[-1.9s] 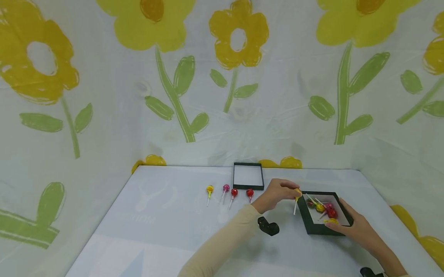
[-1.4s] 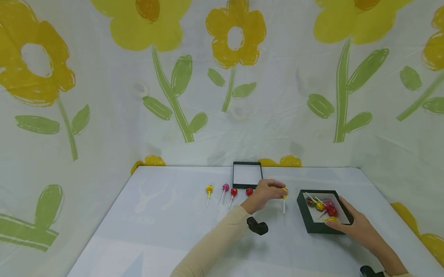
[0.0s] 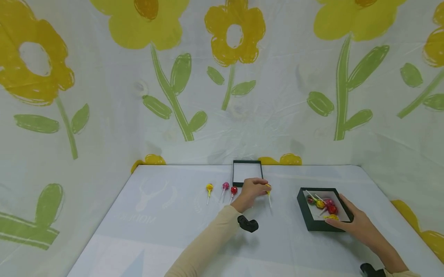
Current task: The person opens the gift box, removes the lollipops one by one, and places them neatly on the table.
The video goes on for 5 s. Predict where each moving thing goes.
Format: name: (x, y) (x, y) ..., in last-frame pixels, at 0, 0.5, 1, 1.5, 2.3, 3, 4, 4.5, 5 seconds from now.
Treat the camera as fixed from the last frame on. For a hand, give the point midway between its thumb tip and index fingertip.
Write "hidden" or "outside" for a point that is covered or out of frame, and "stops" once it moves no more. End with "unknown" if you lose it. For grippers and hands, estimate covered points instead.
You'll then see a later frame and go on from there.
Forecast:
left hand: (269, 186) (265, 186) (265, 187) (263, 188) (261, 190) (263, 192) (286, 190) (302, 194) (315, 198)

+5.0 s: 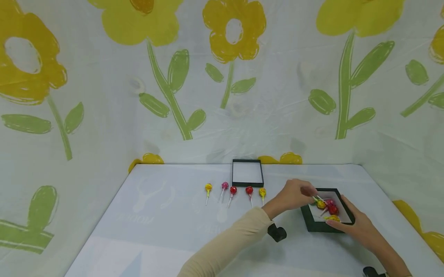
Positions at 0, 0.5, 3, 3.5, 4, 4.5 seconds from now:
yellow lollipop: (332, 219) (332, 219) hidden (336, 217) (336, 204) (332, 194)
left hand: (316, 199) (330, 202) (335, 222) (342, 217) (341, 201) (334, 188)

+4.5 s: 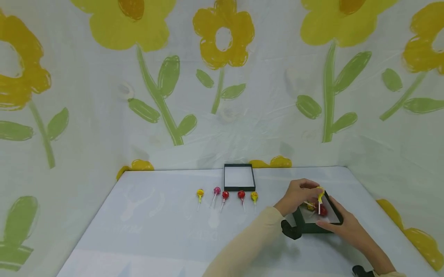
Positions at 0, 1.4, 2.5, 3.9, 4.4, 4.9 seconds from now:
yellow lollipop: (321, 195) (300, 192) (283, 196) (248, 209) (229, 215) (210, 216)
left hand: (322, 189) (300, 184) (282, 189) (249, 203) (228, 208) (210, 208)

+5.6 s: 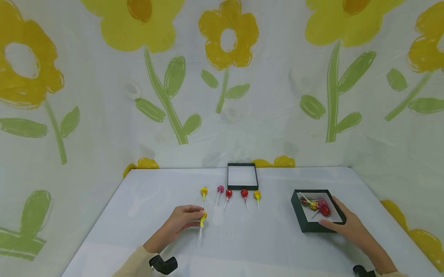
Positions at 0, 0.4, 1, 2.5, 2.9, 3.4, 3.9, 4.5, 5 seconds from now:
left hand: (203, 212) (198, 215) (199, 216) (213, 198) (231, 196) (247, 195) (265, 192) (285, 192) (302, 191)

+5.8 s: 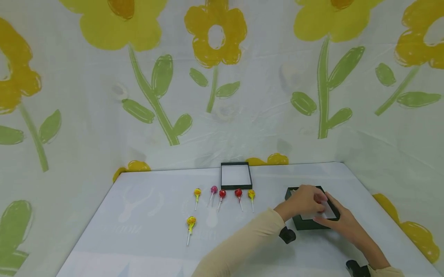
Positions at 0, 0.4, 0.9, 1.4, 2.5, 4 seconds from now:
red lollipop: (318, 207) (318, 207) (318, 210) (318, 211) (319, 210) (316, 187)
left hand: (325, 206) (323, 209) (319, 213) (322, 216) (321, 216) (319, 184)

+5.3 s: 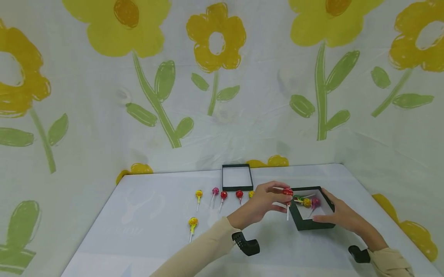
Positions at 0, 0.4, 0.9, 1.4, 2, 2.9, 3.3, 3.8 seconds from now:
red lollipop: (287, 195) (274, 201) (259, 207) (246, 210) (228, 211) (214, 213) (211, 216) (211, 219)
left hand: (289, 192) (275, 198) (260, 203) (246, 207) (228, 208) (214, 211) (212, 215) (212, 219)

